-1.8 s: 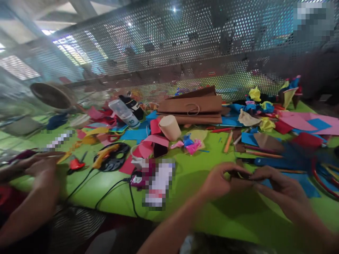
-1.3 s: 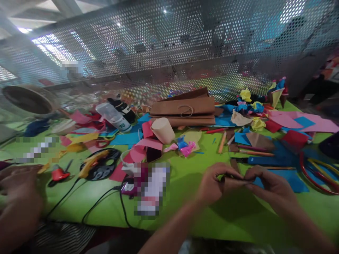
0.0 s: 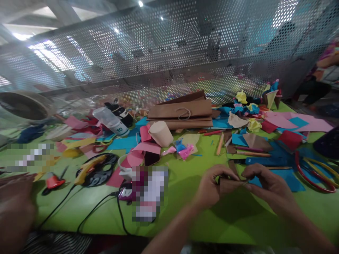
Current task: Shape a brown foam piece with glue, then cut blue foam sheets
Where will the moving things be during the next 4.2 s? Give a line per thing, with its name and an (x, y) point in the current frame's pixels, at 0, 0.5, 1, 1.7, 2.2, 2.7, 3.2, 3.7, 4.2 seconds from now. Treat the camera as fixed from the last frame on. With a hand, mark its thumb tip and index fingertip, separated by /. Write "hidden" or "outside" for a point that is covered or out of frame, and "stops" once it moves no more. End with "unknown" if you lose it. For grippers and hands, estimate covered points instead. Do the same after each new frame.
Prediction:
left hand: (243, 187)/(238, 183) (246, 188)/(243, 182) (242, 190)/(244, 184) (240, 185)/(242, 182) (237, 186)/(236, 182) (237, 183)/(235, 183) (241, 183)/(232, 178) (232, 178)/(231, 175) (224, 178)/(231, 175)

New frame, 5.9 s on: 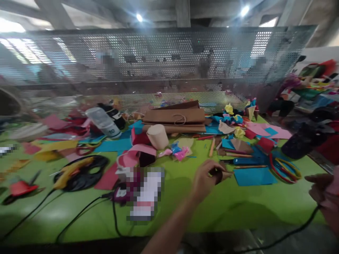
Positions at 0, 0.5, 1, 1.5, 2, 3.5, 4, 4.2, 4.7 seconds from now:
pink hot glue gun: hidden (284, 174) (266, 184) (261, 184) (261, 184) outside (328, 175) hidden hidden

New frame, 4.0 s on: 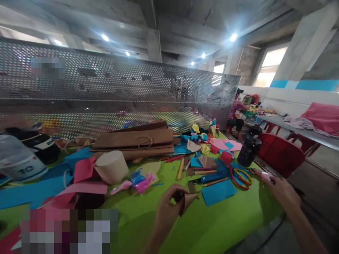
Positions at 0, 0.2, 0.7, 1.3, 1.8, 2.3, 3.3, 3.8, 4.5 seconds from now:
left hand: (187, 195)/(186, 195) (186, 198)/(187, 197) (186, 203)/(190, 198) (189, 201)/(189, 199) (189, 202)/(189, 199) (190, 201)/(189, 200) (188, 202)/(190, 199) (189, 199)/(191, 196) (197, 203)/(194, 184)

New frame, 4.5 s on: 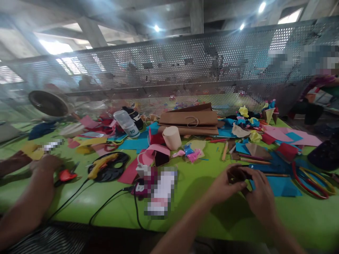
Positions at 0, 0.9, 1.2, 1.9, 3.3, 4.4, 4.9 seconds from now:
brown foam cone: (237, 175) (231, 174) (228, 173) (230, 176) (224, 158) (230, 153) (230, 153)
left hand: (250, 187)/(243, 168) (247, 184)/(235, 171) (240, 183)/(235, 170) (245, 186)/(239, 175) (224, 162)/(223, 160) (259, 169)/(252, 152) (234, 149)/(231, 139)
right hand: (243, 180)/(240, 171) (241, 186)/(241, 170) (236, 181)/(234, 173) (243, 176)/(241, 168) (260, 152)/(255, 154) (244, 166)/(240, 169) (242, 169)/(229, 171)

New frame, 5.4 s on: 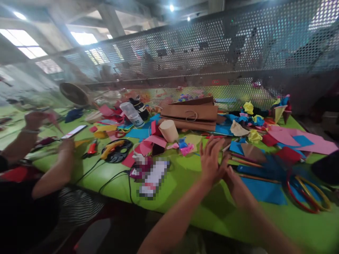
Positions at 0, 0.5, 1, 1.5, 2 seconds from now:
left hand: (225, 154)/(224, 141) (221, 155)/(221, 144) (231, 162)/(234, 153) (238, 150)/(238, 142) (228, 141)/(227, 132)
right hand: (226, 167)/(215, 167) (273, 182)/(272, 177) (274, 201)/(267, 195) (269, 194)/(267, 182) unknown

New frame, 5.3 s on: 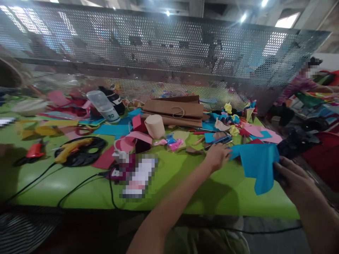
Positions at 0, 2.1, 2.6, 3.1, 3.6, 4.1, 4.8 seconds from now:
large blue foam sheet: (261, 161) hidden hidden (248, 177) (212, 179) (223, 178) (214, 187)
small blue foam sheet: (238, 152) (221, 174) (221, 174) (210, 185) (195, 182) (195, 182) hidden
left hand: (232, 154)/(233, 151) (200, 158)/(201, 160) (218, 149)/(222, 140) (208, 212)/(213, 198) (189, 202)/(192, 195) (207, 206)/(209, 185) (203, 211)/(208, 192)

